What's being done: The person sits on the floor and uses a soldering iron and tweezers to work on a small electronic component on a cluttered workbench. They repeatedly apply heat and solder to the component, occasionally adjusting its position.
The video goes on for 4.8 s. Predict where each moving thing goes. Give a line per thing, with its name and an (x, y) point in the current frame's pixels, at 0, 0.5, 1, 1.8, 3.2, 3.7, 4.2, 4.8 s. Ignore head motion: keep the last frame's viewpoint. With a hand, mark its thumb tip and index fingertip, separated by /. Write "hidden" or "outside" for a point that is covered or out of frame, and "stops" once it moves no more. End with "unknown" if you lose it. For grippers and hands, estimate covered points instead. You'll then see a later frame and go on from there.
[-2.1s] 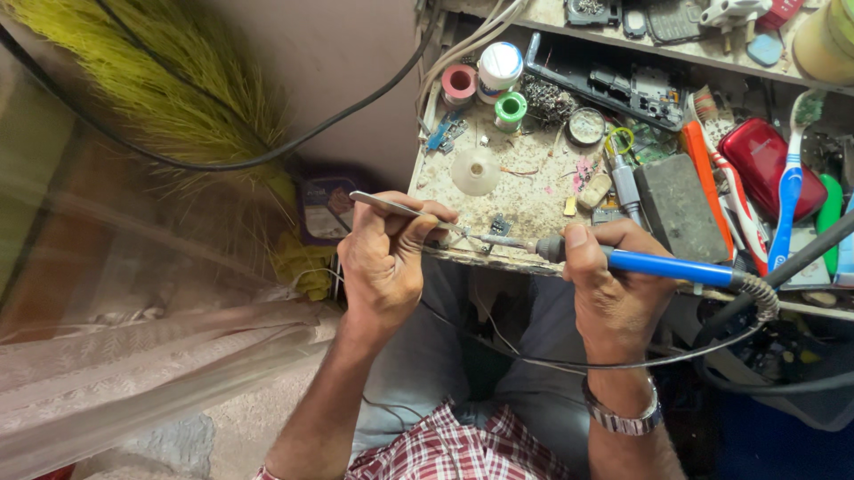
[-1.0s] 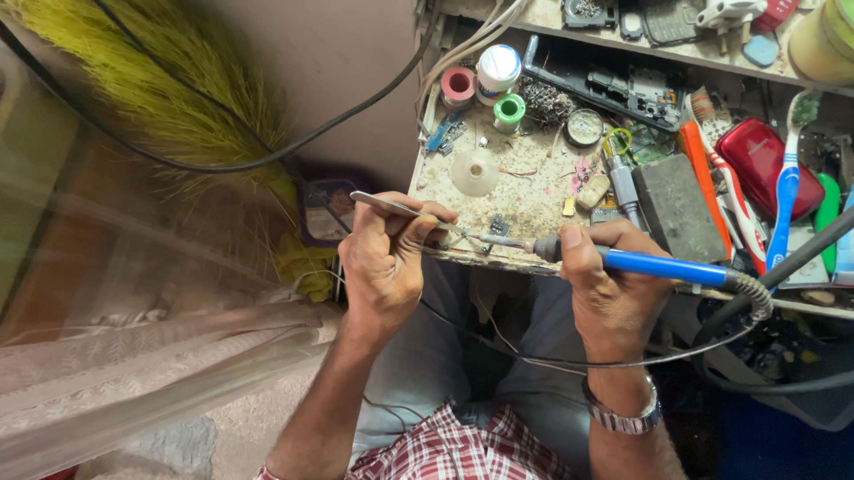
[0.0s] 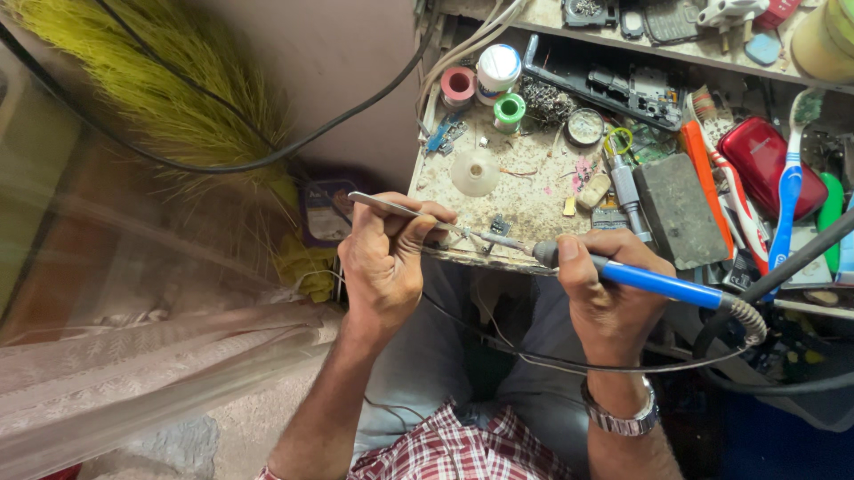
blue soldering iron: (617, 271) (616, 271) (614, 269) (615, 271) (609, 300) stops
right hand: (568, 239)/(574, 245) (568, 238)/(575, 245) (567, 238)/(573, 243) (567, 239)/(572, 244) (550, 277)/(563, 261) (554, 272)/(563, 257) stops

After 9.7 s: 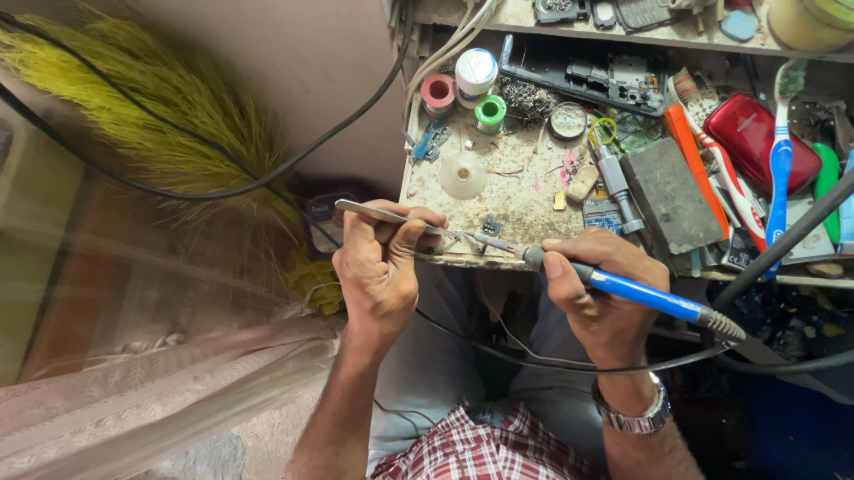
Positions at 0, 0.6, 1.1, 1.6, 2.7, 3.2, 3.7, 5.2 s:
blue soldering iron: (599, 279) (597, 279) (596, 279) (596, 279) (630, 314) (616, 243) stops
right hand: (550, 254)/(554, 243) (547, 254)/(553, 244) (547, 252)/(553, 243) (547, 253)/(553, 243) (597, 288)/(596, 279) (571, 213)/(562, 234) stops

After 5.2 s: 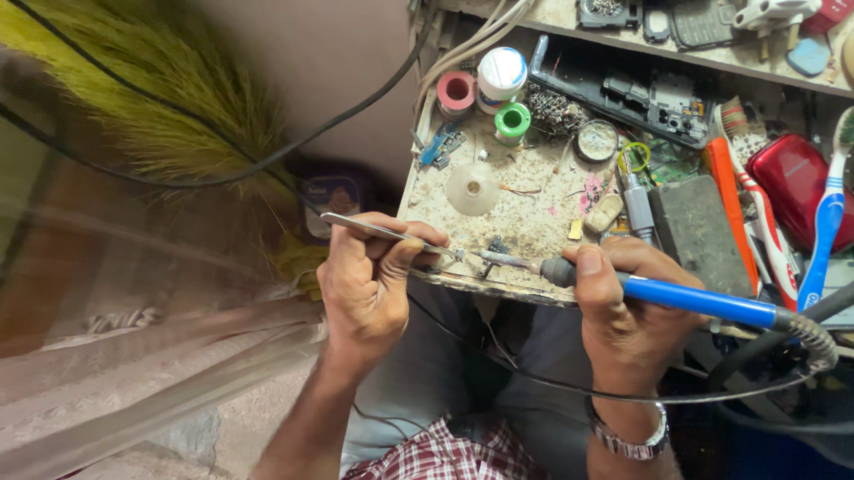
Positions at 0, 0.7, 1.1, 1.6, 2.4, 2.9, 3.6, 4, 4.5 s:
blue soldering iron: (636, 287) (631, 287) (628, 283) (634, 285) (633, 284) (633, 283) (633, 284) (654, 284) (717, 333)
metal tweezers: (386, 235) (405, 227) (394, 232) (389, 236) (389, 235) (390, 236) (391, 238) (386, 244) (464, 275)
left hand: (413, 236)/(400, 225) (406, 232)/(393, 221) (411, 233)/(398, 222) (412, 235)/(399, 224) (413, 235)/(400, 223) (414, 234)/(401, 222) (415, 236)/(401, 221) (398, 235)/(387, 221) (450, 265)/(446, 243)
right hand: (592, 248)/(581, 262) (582, 246)/(576, 257) (579, 244)/(575, 252) (585, 243)/(576, 256) (583, 243)/(576, 258) (584, 242)/(575, 255) (585, 244)/(577, 255) (624, 240)/(606, 250) (710, 317)/(698, 274)

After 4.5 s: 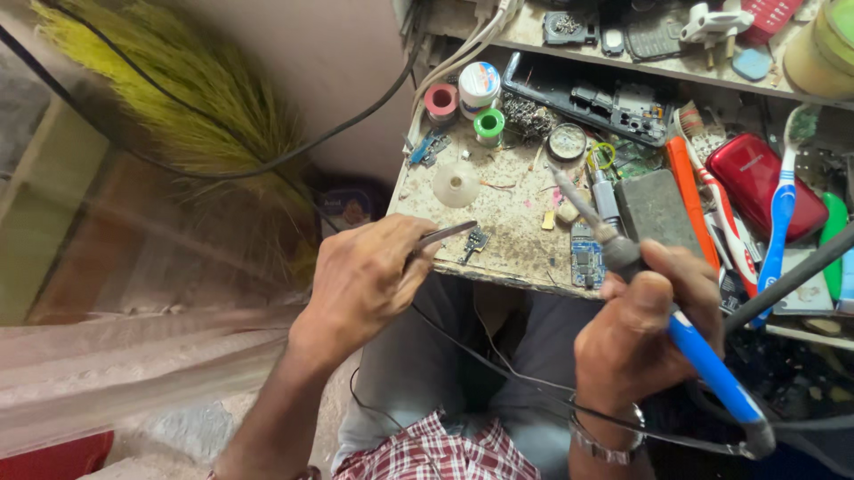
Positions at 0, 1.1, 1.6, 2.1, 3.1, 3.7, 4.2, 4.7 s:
blue soldering iron: (657, 304) (604, 335) (673, 370) (783, 418) (579, 247) (616, 281) (600, 362) (530, 395)
metal tweezers: (430, 240) (375, 284) (452, 262) (543, 237) stops
left hand: (434, 253)/(430, 234) (392, 297)/(386, 273) (470, 255)/(499, 231) (549, 218)/(557, 212) (483, 201)/(473, 161) (534, 181)/(521, 182) (465, 321)/(452, 320) (461, 388)/(473, 364)
right hand: (645, 286)/(644, 256) (577, 316)/(600, 294) (651, 361)/(677, 325) (758, 415)/(800, 380) (548, 249)/(560, 235) (585, 259)/(598, 255) (510, 365)/(569, 345) (473, 387)/(513, 388)

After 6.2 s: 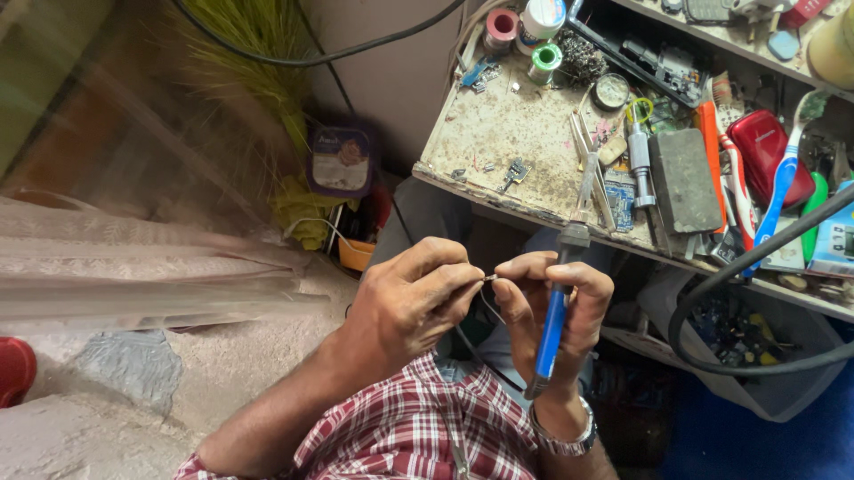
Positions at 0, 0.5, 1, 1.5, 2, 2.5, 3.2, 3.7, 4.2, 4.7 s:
blue soldering iron: (562, 280) (564, 279) (596, 222) (575, 212) (602, 223) (726, 258) (712, 156) (718, 143) (713, 141) (792, 211)
short thin copper wire: (490, 277) (492, 272) (501, 237) (509, 202) hidden hidden hidden hidden hidden hidden
left hand: (478, 290)/(478, 272) (481, 283)/(483, 263) (485, 188)/(483, 174) (500, 212)/(502, 189) (497, 208)/(500, 181) (595, 87)/(591, 91) (596, 94)/(598, 96) (594, 102)/(596, 100) (595, 98)/(595, 98) (563, 97)/(552, 102)
right hand: (499, 289)/(551, 269) (497, 285)/(554, 268) (534, 225)/(583, 214) (516, 222)/(567, 201) (545, 216)/(590, 213) (726, 251)/(753, 223) (691, 130)/(706, 120) (702, 117)/(709, 109) (693, 116)/(701, 109) (780, 183)/(782, 176)

